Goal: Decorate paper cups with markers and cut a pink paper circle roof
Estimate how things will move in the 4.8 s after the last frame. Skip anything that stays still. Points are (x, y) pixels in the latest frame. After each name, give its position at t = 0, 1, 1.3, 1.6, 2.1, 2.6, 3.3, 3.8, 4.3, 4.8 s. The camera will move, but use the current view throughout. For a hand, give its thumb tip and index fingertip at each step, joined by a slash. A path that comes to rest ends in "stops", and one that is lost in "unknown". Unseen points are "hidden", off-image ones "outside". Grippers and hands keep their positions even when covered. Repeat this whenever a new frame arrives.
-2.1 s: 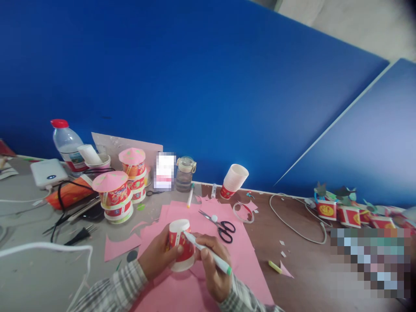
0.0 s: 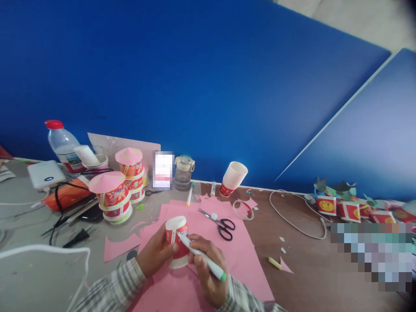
white marker with green end: (202, 257) (206, 250) (203, 252) (206, 247) (207, 247) (208, 243) (206, 252) (203, 249) (206, 249) (209, 241)
right hand: (197, 255)/(190, 245) (203, 246)/(195, 240) (200, 250)/(191, 242) (203, 243)/(195, 239) (203, 243)/(195, 238) (205, 240)/(197, 229) (207, 257)/(194, 238) (198, 248)/(192, 236) (201, 246)/(195, 238) (206, 236)/(199, 232)

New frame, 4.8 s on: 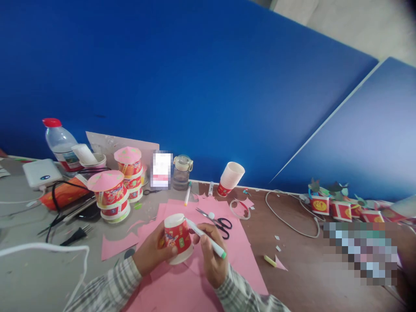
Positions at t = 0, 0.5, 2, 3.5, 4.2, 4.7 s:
red and white paper cup: (178, 237) (177, 237) (177, 237) (177, 236) (173, 228) (174, 230)
white marker with green end: (206, 238) (208, 242) (207, 244) (207, 236) (194, 265) (199, 268)
right hand: (204, 234)/(196, 230) (206, 237)/(198, 234) (206, 239)/(197, 236) (201, 236)/(198, 221) (184, 271)/(183, 249) (197, 283)/(187, 250)

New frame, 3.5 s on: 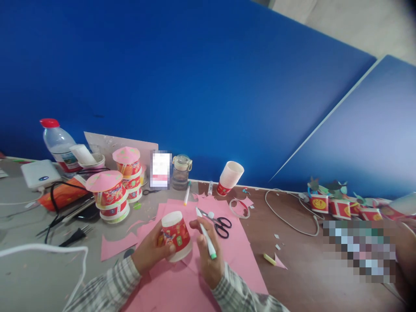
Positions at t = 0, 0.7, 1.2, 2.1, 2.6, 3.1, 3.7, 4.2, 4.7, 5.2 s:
red and white paper cup: (176, 236) (172, 228) (173, 230) (176, 232) stops
white marker with green end: (207, 236) (194, 264) (198, 267) (195, 253) (197, 252) (200, 247) (205, 247) (195, 257) (205, 248) (196, 254)
right hand: (201, 235)/(198, 221) (183, 270)/(182, 248) (196, 282)/(186, 250) (189, 253)/(185, 240) (192, 252)/(188, 240) (196, 247)/(190, 236) (202, 244)/(193, 239) (191, 259)/(185, 245) (202, 246)/(192, 239) (190, 255)/(186, 244)

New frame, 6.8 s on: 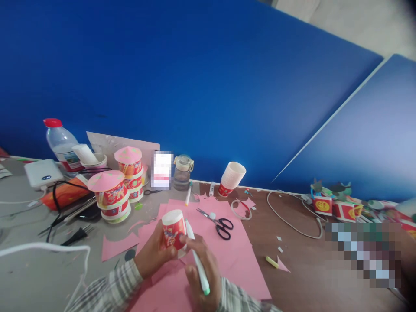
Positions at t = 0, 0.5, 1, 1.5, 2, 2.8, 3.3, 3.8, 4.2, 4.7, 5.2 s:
white marker with green end: (198, 258) (199, 267) (200, 261) (198, 259) (199, 260) (202, 259) (204, 262) (205, 248) (205, 247) (210, 243) (211, 239)
left hand: (179, 251)/(180, 225) (182, 250)/(181, 229) (182, 251)/(181, 225) (182, 251)/(181, 227) (180, 251)/(180, 227) (174, 236)/(178, 226) (174, 236)/(178, 225) (176, 239)/(180, 225) (176, 239)/(181, 224) (172, 239)/(179, 222) (170, 239)/(178, 221)
right hand: (188, 267)/(186, 243) (196, 276)/(184, 250) (193, 260)/(185, 247) (189, 259)/(183, 246) (192, 257)/(184, 247) (196, 253)/(187, 248) (198, 251)/(188, 259) (199, 245)/(191, 240) (200, 243)/(191, 239) (205, 237)/(197, 234) (208, 234)/(199, 232)

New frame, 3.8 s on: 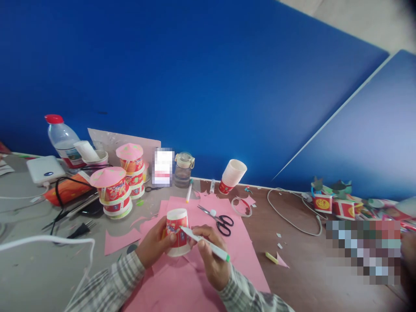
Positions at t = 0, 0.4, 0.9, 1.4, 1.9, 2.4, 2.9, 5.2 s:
red and white paper cup: (178, 231) (178, 232) (178, 232) (177, 231) (177, 231) (176, 230) (177, 230) (186, 247)
white marker with green end: (206, 244) (206, 242) (211, 238) (212, 235) (212, 236) (216, 243) (220, 233) (207, 221)
left hand: (177, 235)/(181, 221) (177, 235)/(182, 220) (174, 234)/(180, 218) (172, 234)/(179, 218) (171, 233)/(178, 217) (171, 232)/(177, 218) (172, 232)/(178, 217) (166, 226)/(166, 211)
right hand: (200, 240)/(192, 236) (201, 238)/(192, 234) (206, 233)/(198, 230) (209, 230)/(200, 228) (208, 229)/(200, 229) (207, 233)/(205, 249) (219, 226)/(205, 223) (203, 219)/(203, 205)

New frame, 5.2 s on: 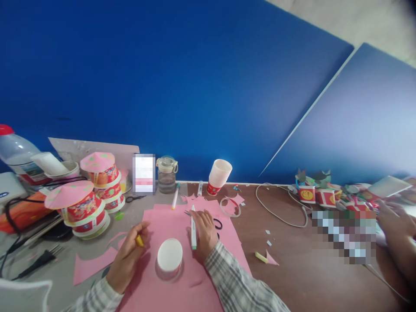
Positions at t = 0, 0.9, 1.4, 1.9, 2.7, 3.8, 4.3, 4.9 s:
red and white paper cup: (170, 258) (170, 258) (170, 258) (170, 258) (170, 258) hidden (169, 253) (156, 241)
white marker with green end: (194, 228) (187, 229) (181, 233) (189, 221) (181, 204) stops
yellow marker cap: (140, 240) (154, 233) (157, 236) (170, 212) (182, 191) stops
left hand: (146, 241)/(147, 223) (152, 236)/(154, 227) (158, 239)/(159, 231) (149, 233)/(153, 221) (160, 292)/(166, 235) unknown
right hand: (189, 227)/(188, 212) (188, 227)/(184, 228) (181, 231)/(177, 232) (192, 221)/(184, 216) (183, 217)/(188, 198) (197, 217)/(202, 213) (200, 213)/(202, 207) (182, 235)/(181, 227)

